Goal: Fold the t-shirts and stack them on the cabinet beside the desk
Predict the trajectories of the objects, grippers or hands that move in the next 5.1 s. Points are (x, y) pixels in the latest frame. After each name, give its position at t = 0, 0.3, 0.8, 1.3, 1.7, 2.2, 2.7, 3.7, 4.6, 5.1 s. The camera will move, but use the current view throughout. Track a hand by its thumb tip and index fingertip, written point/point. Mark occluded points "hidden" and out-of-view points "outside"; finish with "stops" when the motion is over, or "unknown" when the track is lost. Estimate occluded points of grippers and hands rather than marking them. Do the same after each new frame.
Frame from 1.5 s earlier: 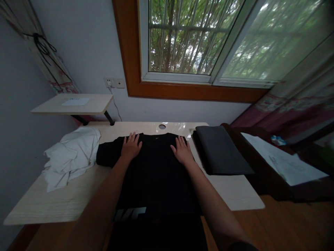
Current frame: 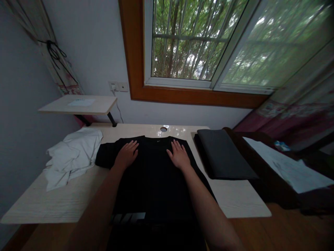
left hand: (137, 151)/(139, 144) (137, 150)/(139, 144) (136, 149)/(139, 145) (134, 150)/(138, 147) (134, 150)/(137, 146) (134, 151)/(137, 146) (134, 151)/(138, 146) (112, 147)/(116, 139) (111, 146)/(112, 137) (140, 153)/(143, 146)

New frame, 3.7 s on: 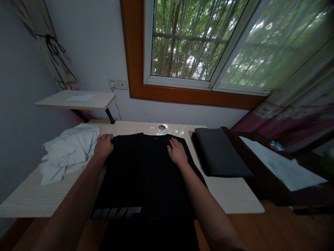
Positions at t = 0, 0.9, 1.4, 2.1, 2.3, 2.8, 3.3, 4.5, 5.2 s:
left hand: (110, 142)/(114, 135) (108, 141)/(109, 133) (137, 148)/(140, 142) (112, 169)/(117, 162) (110, 169)/(116, 163) (108, 171)/(115, 163) (107, 173)/(115, 167) (112, 168)/(115, 167) (131, 141)/(130, 139)
right hand: (169, 146)/(170, 140) (169, 146)/(170, 140) (169, 146)/(170, 140) (165, 149)/(162, 145) (153, 159)/(151, 156) (148, 159)/(149, 159) (151, 160)/(150, 159) (140, 163)/(140, 163) (171, 150)/(168, 148)

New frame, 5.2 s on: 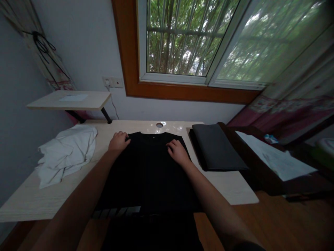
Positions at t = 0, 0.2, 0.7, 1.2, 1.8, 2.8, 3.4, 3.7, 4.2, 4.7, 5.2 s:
black Nike t-shirt: (149, 181) (150, 181) (150, 181) (151, 181) (149, 183) (148, 184) (146, 175) (147, 170) (149, 165) stops
left hand: (129, 140)/(128, 139) (129, 140)/(128, 140) (125, 138)/(125, 137) (138, 146)/(136, 139) (136, 148)/(134, 140) (130, 164)/(131, 151) (128, 151)/(128, 141) (130, 145)/(130, 136) (135, 138)/(135, 130) (133, 135)/(134, 130) (126, 150)/(129, 143)
right hand: (169, 148)/(166, 146) (169, 148)/(166, 146) (169, 147)/(166, 146) (174, 145)/(173, 140) (170, 151)/(171, 143) (169, 161)/(169, 149) (162, 151)/(164, 141) (162, 145)/(164, 136) unknown

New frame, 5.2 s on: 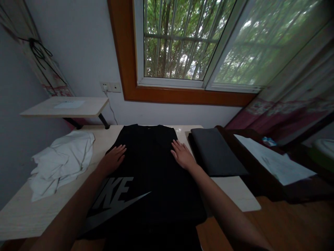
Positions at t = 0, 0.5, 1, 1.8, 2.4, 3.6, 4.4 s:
black Nike t-shirt: (148, 174) (147, 174) (147, 167) (148, 165) (149, 166) (147, 165) (147, 161)
left hand: (124, 156)/(127, 149) (123, 165)/(125, 153) (126, 151)/(127, 141) (124, 148)/(127, 139) (122, 163)/(122, 153) (115, 174)/(117, 162) (115, 168)/(117, 158)
right hand: (172, 152)/(171, 144) (172, 162)/(171, 150) (169, 148)/(170, 140) (172, 145)/(172, 139) (176, 155)/(177, 147) (178, 169)/(179, 157) (180, 164)/(180, 154)

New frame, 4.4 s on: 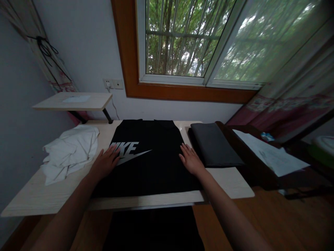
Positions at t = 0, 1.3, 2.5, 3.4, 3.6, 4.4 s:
black Nike t-shirt: (148, 152) (147, 153) (148, 158) (149, 162) stops
left hand: (118, 158)/(121, 149) (112, 164)/(117, 154) (118, 154)/(120, 148) (118, 148)/(120, 141) (118, 149)/(121, 143) (120, 146)/(123, 139)
right hand: (180, 155)/(180, 147) (183, 153)/(186, 144) (185, 150)/(183, 144) (177, 137)/(177, 133) (178, 134)/(177, 135) (183, 136)/(182, 137)

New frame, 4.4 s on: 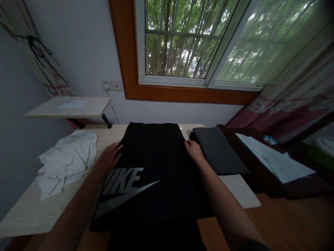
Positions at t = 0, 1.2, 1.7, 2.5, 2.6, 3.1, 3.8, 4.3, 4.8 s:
black Nike t-shirt: (151, 172) (142, 175) (160, 182) (154, 186) (152, 187) (154, 187) (153, 186) (150, 185) (149, 185)
left hand: (120, 154)/(123, 146) (121, 157)/(125, 152) (134, 172)/(137, 176) (130, 166)/(128, 171) (130, 165)/(130, 168) (141, 169)/(140, 161) (139, 170)/(137, 168) (132, 165)/(132, 161) (130, 165)/(130, 159)
right hand: (186, 142)/(184, 142) (152, 159)/(148, 153) (169, 162)/(168, 164) (164, 171)/(159, 169) (163, 173)/(159, 172) (150, 149)/(143, 146) (143, 141)/(140, 141) (141, 137)/(139, 133) (142, 138)/(138, 133)

